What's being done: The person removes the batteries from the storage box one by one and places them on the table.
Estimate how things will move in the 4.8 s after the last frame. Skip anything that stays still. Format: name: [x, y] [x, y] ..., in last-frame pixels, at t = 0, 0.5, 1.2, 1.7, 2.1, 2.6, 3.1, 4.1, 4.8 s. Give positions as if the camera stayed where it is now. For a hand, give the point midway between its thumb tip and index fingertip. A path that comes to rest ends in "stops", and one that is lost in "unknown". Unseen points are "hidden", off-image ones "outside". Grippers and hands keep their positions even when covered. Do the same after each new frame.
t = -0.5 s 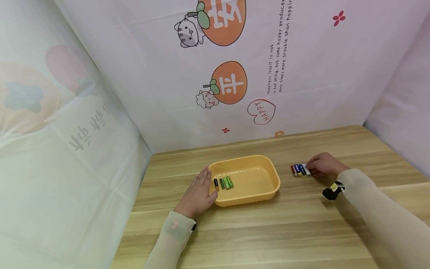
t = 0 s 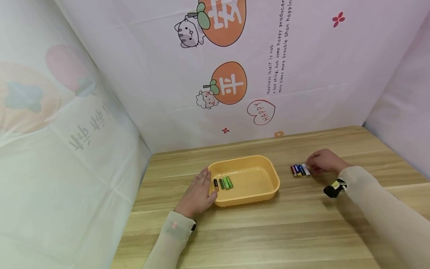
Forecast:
right hand: [311, 162] [303, 157] [288, 154] [276, 153] [267, 155] [258, 160] [250, 164] [238, 173] [231, 177]

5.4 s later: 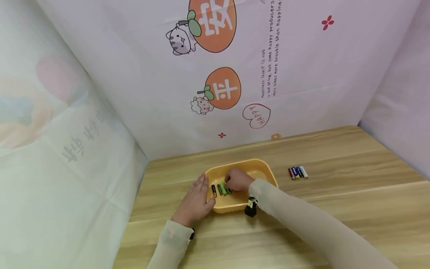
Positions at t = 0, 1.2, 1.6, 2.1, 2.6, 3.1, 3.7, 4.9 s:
green battery with metallic end: [228, 188] [231, 181] [230, 180] [230, 176] [232, 176] [236, 175] [238, 176] [248, 174]
right hand: [229, 186] [232, 178] [230, 175] [230, 173] [233, 172] [237, 171] [240, 172] [250, 170]

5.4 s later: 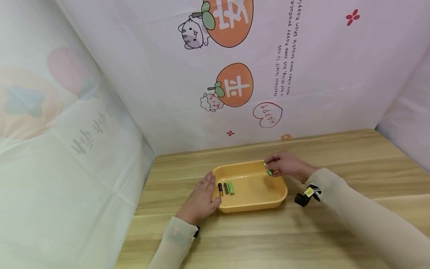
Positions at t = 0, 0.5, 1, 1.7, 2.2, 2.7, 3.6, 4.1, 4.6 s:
green battery with metallic end: [268, 170] [277, 167] [289, 170] [299, 172] [306, 171] [313, 173] [320, 174] stops
right hand: [269, 165] [278, 162] [291, 164] [301, 167] [308, 165] [314, 167] [321, 169] stops

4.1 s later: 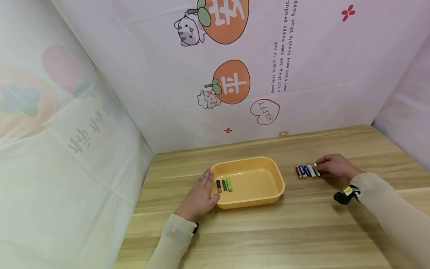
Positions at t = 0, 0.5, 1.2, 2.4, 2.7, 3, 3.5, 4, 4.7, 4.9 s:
right hand: [318, 166] [318, 167] [318, 167] [320, 166] [319, 162] [313, 159] [306, 157] [292, 158] [276, 161] [272, 161]

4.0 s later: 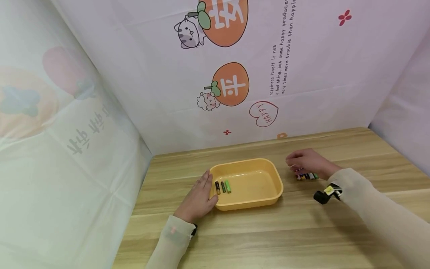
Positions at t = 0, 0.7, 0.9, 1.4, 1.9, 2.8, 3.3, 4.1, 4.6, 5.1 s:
right hand: [291, 160] [275, 162] [270, 163] [258, 165] [249, 166] [238, 174] [235, 177] [230, 183] [230, 188] [233, 185]

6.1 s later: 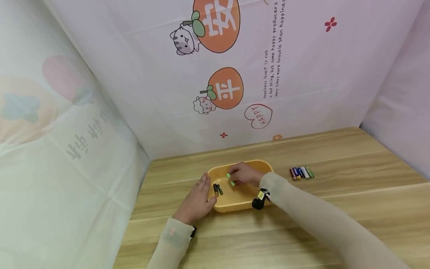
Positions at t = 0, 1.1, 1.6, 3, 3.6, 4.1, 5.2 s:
light green battery: [230, 180] [239, 176] [244, 177] [262, 166] [270, 165] [281, 166] [305, 168]
right hand: [233, 178] [241, 174] [246, 174] [264, 163] [272, 162] [283, 161] [306, 163]

